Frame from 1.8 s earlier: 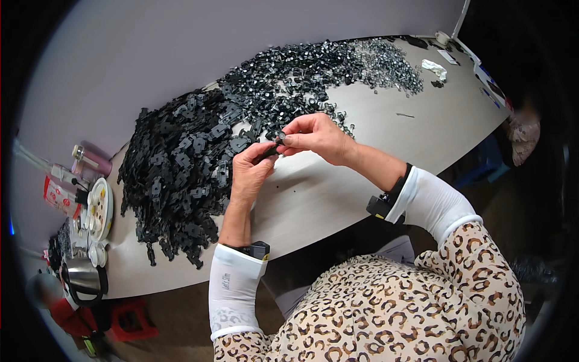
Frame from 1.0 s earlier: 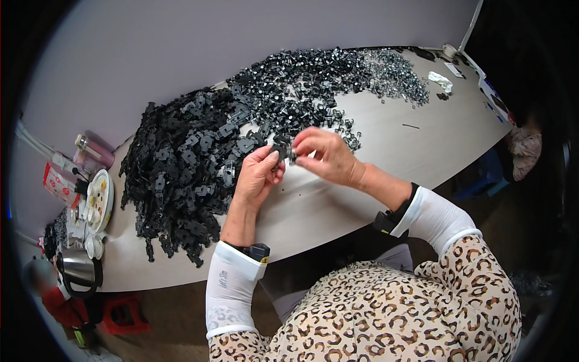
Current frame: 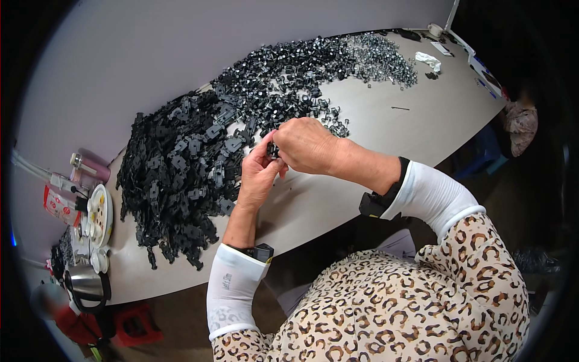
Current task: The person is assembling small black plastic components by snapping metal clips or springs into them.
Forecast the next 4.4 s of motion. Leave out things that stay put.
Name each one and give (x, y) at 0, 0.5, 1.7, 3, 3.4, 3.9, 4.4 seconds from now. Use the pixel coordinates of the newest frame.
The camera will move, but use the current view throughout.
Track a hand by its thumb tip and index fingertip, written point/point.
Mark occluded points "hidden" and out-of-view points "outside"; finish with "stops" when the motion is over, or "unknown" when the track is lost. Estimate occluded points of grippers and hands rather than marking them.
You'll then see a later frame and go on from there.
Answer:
left hand: (283, 158)/(276, 132) (280, 155)/(277, 130) (272, 150)/(270, 156) (239, 142)/(238, 139) (249, 158)/(249, 148) (263, 160)/(262, 144) (274, 165)/(268, 142)
right hand: (285, 153)/(289, 149) (284, 153)/(285, 149) (294, 158)/(287, 144) (304, 167)/(297, 162) (280, 146)/(277, 146) (300, 140)/(297, 135) (283, 162)/(281, 161)

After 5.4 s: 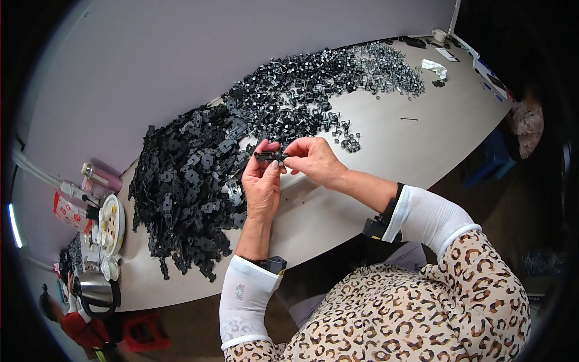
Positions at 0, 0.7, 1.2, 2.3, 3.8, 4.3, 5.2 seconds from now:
black plastic plate: (270, 156) (270, 162) (269, 165) (270, 163) (291, 166) (296, 173) (297, 170)
left hand: (273, 161)/(266, 142) (288, 165)/(274, 142) (289, 166)/(279, 147) (289, 164)/(272, 140) (289, 167)/(293, 164) (294, 172)/(297, 172) (293, 170)/(300, 168)
right hand: (284, 161)/(285, 160) (282, 161)/(284, 158) (280, 165)/(285, 163) (286, 163)/(287, 158) (328, 153)/(327, 147) (314, 170)/(300, 158) (312, 175)/(305, 160)

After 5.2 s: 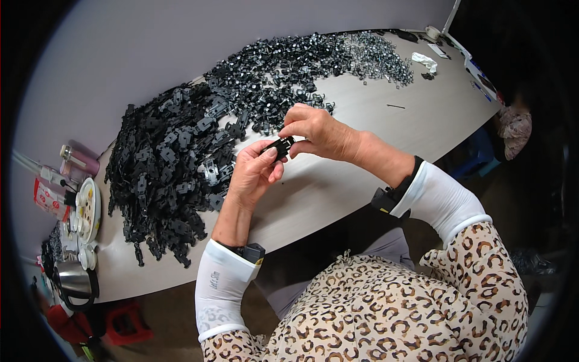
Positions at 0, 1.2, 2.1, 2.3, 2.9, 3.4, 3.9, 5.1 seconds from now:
black plastic plate: hidden (246, 158) (248, 142) (263, 143) (260, 146) (261, 149) (265, 150) (240, 140)
small metal roller axle: hidden hidden hidden hidden hidden (290, 144) (277, 147) (251, 148)
left hand: (274, 147)/(281, 146) (224, 144)/(225, 142) (259, 143)/(262, 140) (270, 155)/(274, 151) (265, 152)/(264, 146) (266, 154)/(264, 149) (266, 156)/(267, 152) (242, 142)/(241, 132)
right hand: (294, 154)/(287, 137) (300, 172)/(296, 166) (267, 156)/(268, 145) (286, 126)/(285, 122) (296, 148)/(296, 144) (296, 152)/(292, 139) (281, 155)/(279, 147) (286, 133)/(283, 129)

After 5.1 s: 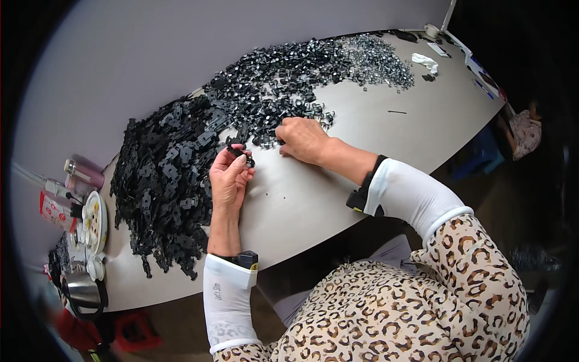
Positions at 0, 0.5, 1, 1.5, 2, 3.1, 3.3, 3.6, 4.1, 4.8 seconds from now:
black plastic plate: (240, 155) (249, 155) (243, 151) (245, 152) (241, 154) (252, 154) (251, 153) (250, 160) (291, 226) hidden
left hand: (242, 156)/(240, 146) (253, 160)/(248, 140) (259, 159)/(245, 133) (260, 161)/(246, 133) (247, 154)/(252, 147) (266, 165)/(254, 134) (264, 161)/(258, 136) (248, 154)/(256, 153) (209, 139)/(231, 142) (247, 127)/(229, 116)
right hand: (286, 145)/(282, 141) (289, 136)/(284, 135) (254, 153)/(256, 148) (254, 151)/(257, 150) (253, 160)/(252, 151) (267, 155)/(268, 152) (262, 156)/(264, 153) (262, 156)/(260, 145) (304, 215)/(304, 216) (326, 162)/(313, 111)

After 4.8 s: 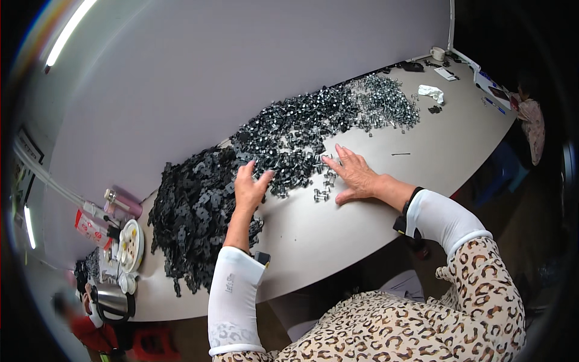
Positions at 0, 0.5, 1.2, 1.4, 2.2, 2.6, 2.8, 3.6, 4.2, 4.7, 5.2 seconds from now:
pile of black and silver roller clips: (292, 129) (292, 129) (292, 129) (292, 129) (292, 129) (292, 129) (292, 129) (292, 129) (292, 129) (298, 129) (307, 156)
handful of black and silver roller clips: (294, 172) (303, 169) (301, 188) (308, 189) (301, 184) (301, 184) (301, 184) (296, 183) (302, 199) stops
handful of silver roller axles: hidden hidden hidden (394, 107) (370, 143) (346, 170) (330, 196) (324, 195) (340, 197) stops
thin black stick: (401, 154) (401, 154) (401, 154) (400, 156) (397, 166) (395, 172) stops
left hand: (269, 173)/(254, 163) (302, 172)/(292, 154) (300, 192)/(288, 171) (302, 196)/(291, 174) (328, 220)/(303, 181) (329, 213)/(300, 179) (324, 219)/(294, 185) (319, 224)/(300, 187) (269, 149)/(254, 121) (290, 128)/(282, 111) (294, 150)/(286, 130)
right hand: (338, 202)/(325, 157) (323, 194)/(311, 159) (324, 222)/(308, 183) (353, 153)/(349, 115) (363, 160)/(362, 142) (335, 191)/(332, 171) (337, 192)/(327, 166) (325, 190)/(326, 167) (323, 115)/(320, 96) (301, 117)/(300, 101) (312, 139)/(309, 123)

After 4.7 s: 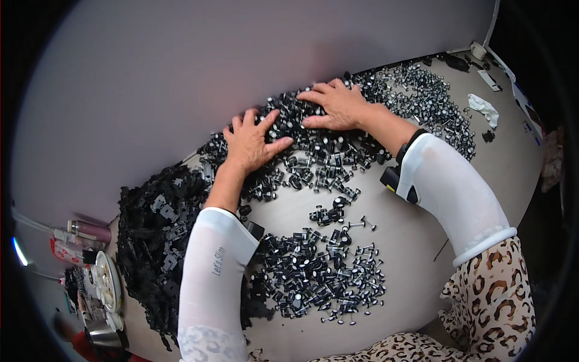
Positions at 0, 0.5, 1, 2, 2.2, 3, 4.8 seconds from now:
pile of black and silver roller clips: (299, 136) (316, 189) (323, 213) (321, 233) stops
left hand: (288, 143)/(274, 113) (294, 184)/(282, 148) (296, 202)/(281, 168) (194, 269)/(170, 250) (200, 263)/(172, 245) (281, 307)/(270, 283) (261, 278)/(243, 261)
right hand: (305, 126)/(304, 96) (324, 171)/(318, 138) (340, 187)/(332, 152) (388, 211)/(387, 180) (394, 210)/(392, 183) (437, 174)/(426, 166) (431, 202)/(431, 187)

